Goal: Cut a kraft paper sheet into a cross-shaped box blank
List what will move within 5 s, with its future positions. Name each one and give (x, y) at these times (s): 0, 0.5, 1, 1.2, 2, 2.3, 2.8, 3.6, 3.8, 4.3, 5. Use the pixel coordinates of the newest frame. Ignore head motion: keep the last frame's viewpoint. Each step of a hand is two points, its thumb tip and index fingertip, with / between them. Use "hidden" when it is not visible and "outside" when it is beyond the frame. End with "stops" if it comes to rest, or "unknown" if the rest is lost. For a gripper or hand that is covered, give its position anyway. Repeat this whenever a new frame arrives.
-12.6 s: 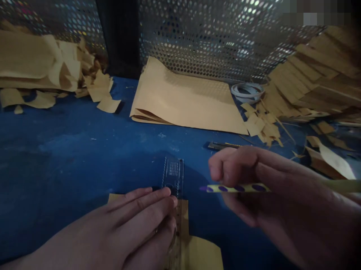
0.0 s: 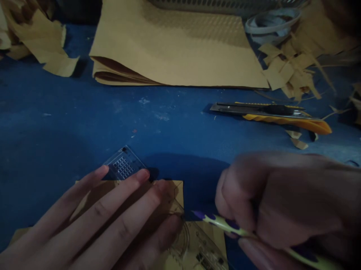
yellow pencil with purple spots: hidden (298, 245) hidden hidden hidden hidden hidden (138, 234) (135, 237) (144, 233) (126, 226)
clear plastic ruler: hidden hidden (153, 264) outside (107, 251) (113, 247) (113, 249) (112, 250) (113, 250) (114, 250) (109, 252)

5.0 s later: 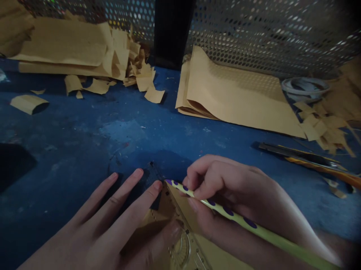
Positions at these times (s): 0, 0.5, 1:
yellow pencil with purple spots: (240, 219) (252, 222) (239, 225)
clear plastic ruler: (178, 244) (150, 232) (148, 231)
left hand: outside/(173, 217) (143, 241)/(160, 221) (140, 232)/(166, 204)
right hand: (197, 198)/(205, 215) (199, 196)/(215, 211) (202, 207)/(219, 212)

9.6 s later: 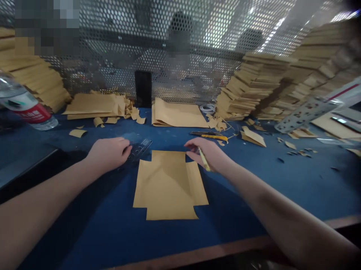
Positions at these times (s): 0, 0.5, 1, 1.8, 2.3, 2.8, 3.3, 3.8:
yellow pencil with purple spots: (203, 158) (188, 158) (198, 158) (183, 172) (191, 166) (184, 171) (183, 172) (204, 174)
clear plastic ruler: (131, 160) (123, 164) hidden hidden hidden (119, 169) (106, 147) (167, 173)
cross-shaped kraft paper blank: (170, 182) (167, 167) (168, 163) (158, 148) stops
left hand: (131, 152)/(126, 146) (126, 146)/(121, 140) (153, 149)/(150, 141) (146, 151)/(143, 143) (135, 152)/(134, 143) (124, 149)/(125, 139) (111, 126)/(108, 122) (154, 150)/(150, 142)
right hand: (183, 151)/(183, 146) (177, 144)/(177, 136) (183, 138)/(184, 130) (169, 164)/(167, 154) (172, 158)/(170, 151) (170, 162)/(170, 154) (168, 166)/(167, 157) (183, 167)/(180, 158)

